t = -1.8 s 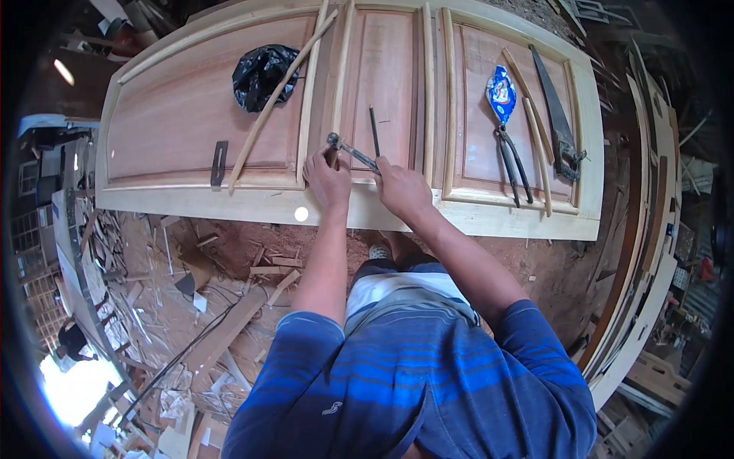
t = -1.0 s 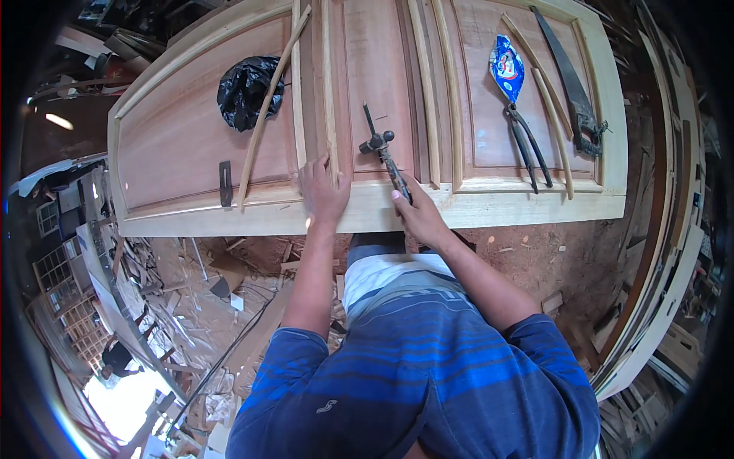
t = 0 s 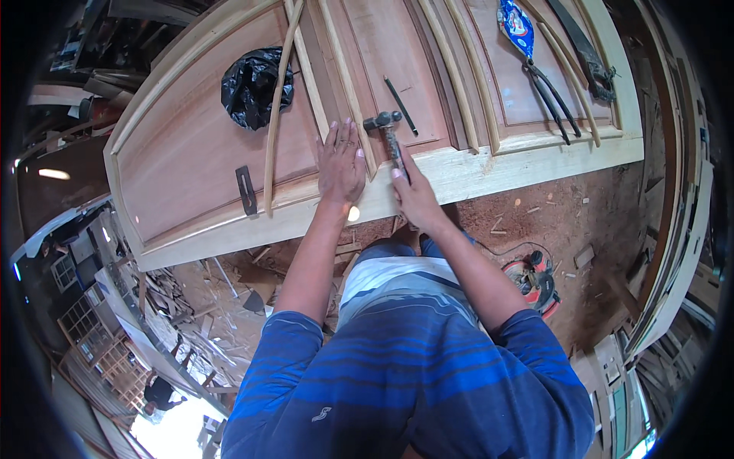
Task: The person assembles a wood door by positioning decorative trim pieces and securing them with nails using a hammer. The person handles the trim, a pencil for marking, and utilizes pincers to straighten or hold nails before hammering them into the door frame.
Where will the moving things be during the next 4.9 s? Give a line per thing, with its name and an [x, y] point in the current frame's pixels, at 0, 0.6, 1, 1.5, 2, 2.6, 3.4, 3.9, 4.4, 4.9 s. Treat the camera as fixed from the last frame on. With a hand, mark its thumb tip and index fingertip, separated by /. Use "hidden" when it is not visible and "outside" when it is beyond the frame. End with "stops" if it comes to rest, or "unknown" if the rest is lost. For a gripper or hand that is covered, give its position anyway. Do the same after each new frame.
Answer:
ball-peen hammer: [392, 145] [410, 142] [434, 161] [425, 157] [402, 132] [390, 149] [401, 142] [461, 160] [450, 165] [424, 155]
small nail: [406, 90] [406, 90] [406, 90] [406, 90] [406, 90] [406, 90] [406, 90] [406, 90] [379, 100] [353, 112]
left hand: [359, 151]/[354, 124] [354, 146]/[354, 115] [342, 125]/[358, 121] [338, 134]/[359, 116] [325, 115]/[350, 80] [313, 148]/[360, 111] [312, 144]/[360, 112] [366, 119]/[387, 92] [401, 88]/[403, 82] [353, 114]/[357, 108]
right hand: [396, 173]/[403, 144] [411, 173]/[417, 146] [432, 191]/[441, 164] [424, 186]/[434, 156] [404, 159]/[413, 129] [394, 172]/[404, 148] [395, 168]/[409, 142] [445, 187]/[467, 163] [439, 192]/[460, 169] [416, 185]/[436, 157]

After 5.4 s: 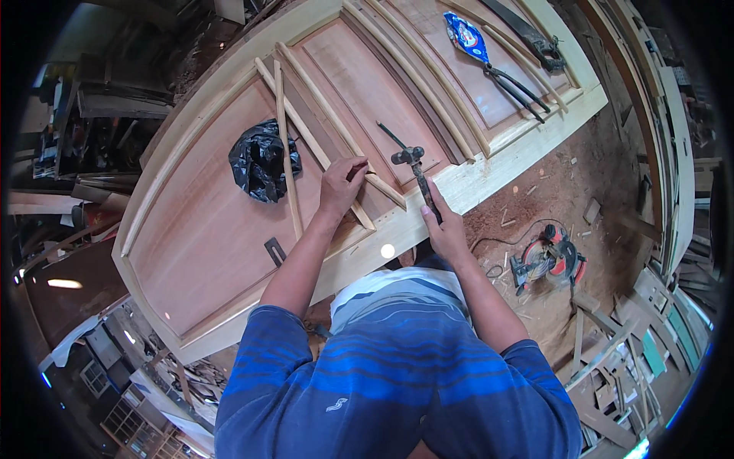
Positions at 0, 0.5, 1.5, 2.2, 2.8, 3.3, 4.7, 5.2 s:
ball-peen hammer: [421, 180] [400, 177] [398, 179] [391, 182] [410, 180] [408, 181] [410, 194] [400, 187]
left hand: [364, 168]/[363, 159] [366, 166]/[359, 153] [367, 172]/[361, 142] [367, 172]/[362, 142] [349, 210]/[368, 149] [345, 208]/[366, 162] stops
right hand: [424, 208]/[430, 178] [410, 203]/[410, 170] [409, 210]/[407, 178] [410, 210]/[401, 182] [412, 205]/[418, 176] [410, 206]/[416, 178] [411, 218]/[412, 189] [414, 221]/[407, 190]

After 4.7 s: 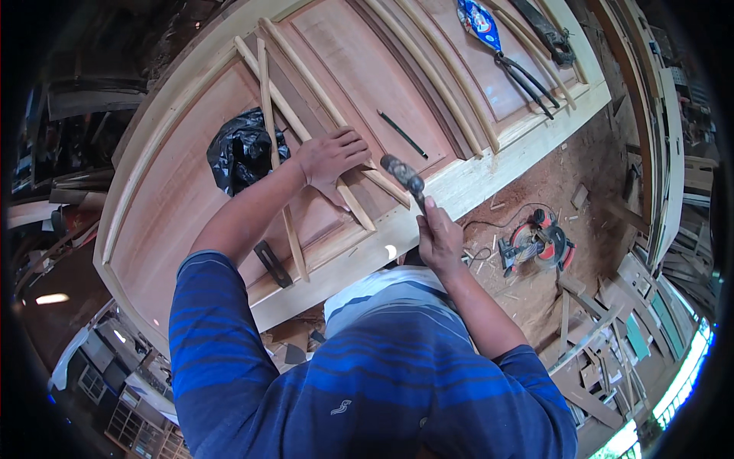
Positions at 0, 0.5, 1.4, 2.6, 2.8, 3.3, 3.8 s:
ball-peen hammer: [415, 193] [402, 183] [396, 185] [392, 182] [393, 183] [468, 155] [469, 161]
left hand: [341, 208]/[365, 154] [342, 209]/[366, 154] [341, 208]/[365, 154] [341, 209]/[367, 154] [343, 210]/[366, 153] [340, 206]/[370, 154] [335, 206]/[363, 169]
right hand: [415, 218]/[420, 190] [416, 219]/[412, 188] [412, 218]/[409, 186] [412, 220]/[403, 186] [414, 217]/[406, 184] [472, 185]/[486, 159] [407, 203]/[414, 182]

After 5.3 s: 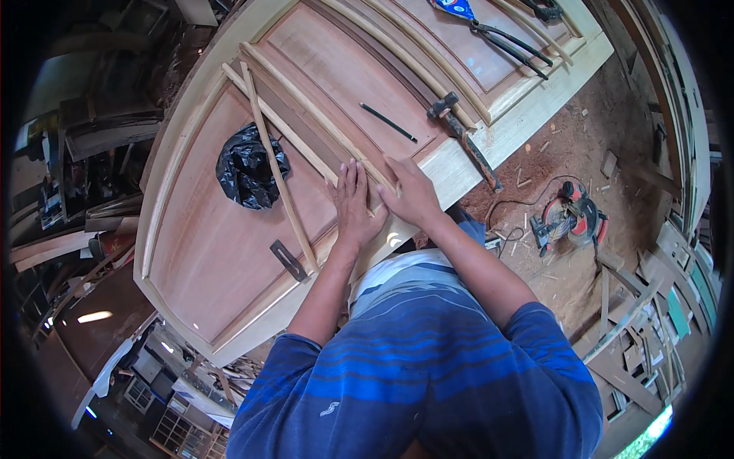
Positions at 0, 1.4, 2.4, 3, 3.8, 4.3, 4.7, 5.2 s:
ball-peen hammer: [463, 138] [463, 138] [434, 185] [432, 192] [427, 194] [469, 185] [494, 142] [470, 95]
left hand: [384, 203]/[360, 163] [389, 202]/[358, 164] [377, 229]/[387, 178] [380, 218]/[387, 177] [380, 216]/[385, 177] [370, 229]/[367, 206] [361, 246]/[358, 238] [366, 239]/[361, 236]
right hand: [382, 188]/[386, 163] [391, 197]/[393, 189] [452, 199]/[445, 203] [444, 205]/[436, 197] [442, 207]/[434, 202] [478, 204]/[472, 191] [498, 164]/[504, 140] [487, 112]/[486, 92]

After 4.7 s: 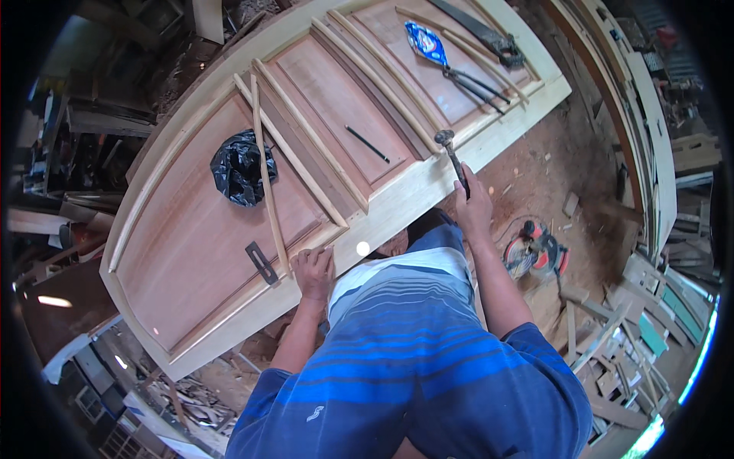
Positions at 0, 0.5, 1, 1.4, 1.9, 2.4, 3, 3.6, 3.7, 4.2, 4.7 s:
ball-peen hammer: [455, 162] [439, 125] stops
black metal pincers: [474, 87] [474, 87] [474, 87] [474, 87] [466, 109] [455, 163] [469, 154] [468, 146] [467, 133] [479, 121] [476, 123]
small nail: hidden hidden hidden [379, 198] [369, 193] [412, 176] [425, 166] [428, 162] [412, 164] hidden hidden
left hand: [332, 256]/[329, 248] [337, 251]/[332, 247] [391, 197]/[385, 190] [385, 196]/[376, 192] [369, 192]/[359, 191] [404, 175]/[397, 175] [426, 169]/[415, 168] [422, 163]/[420, 159] [411, 169]/[404, 166] [406, 158]/[400, 154] [400, 147]/[394, 146]
right hand: [458, 184]/[465, 164] [451, 142]/[451, 125] [479, 78]/[477, 72] [439, 101]/[435, 82] [466, 119]/[460, 113] [464, 173]/[438, 164] [477, 162]/[452, 157] [472, 157]/[456, 150] [472, 146]/[460, 141] [482, 135]/[469, 124] [477, 138]/[459, 127]

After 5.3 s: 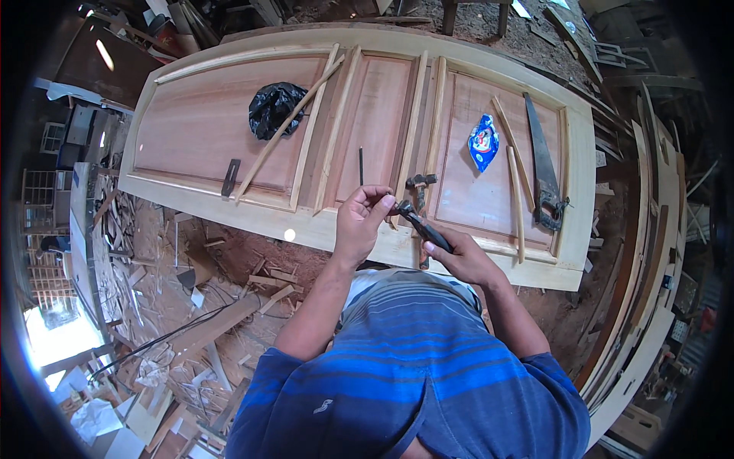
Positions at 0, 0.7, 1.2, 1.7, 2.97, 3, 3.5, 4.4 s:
small nail: [393, 199] [408, 218] [403, 212] [395, 210] [397, 200] [398, 200] [389, 193] [391, 199]
left hand: [388, 198]/[389, 190] [404, 215]/[405, 208] [398, 209]/[399, 204] [387, 204]/[394, 204] [391, 198]/[397, 196] [391, 196]/[397, 195] [381, 191]/[385, 185] [382, 198]/[389, 194]
right hand: [426, 245]/[419, 222] [427, 260]/[435, 264] [417, 261]/[426, 265] [438, 257]/[435, 270] [420, 266]/[435, 271] [419, 266]/[435, 272] [427, 250]/[432, 258] [434, 250]/[429, 243]

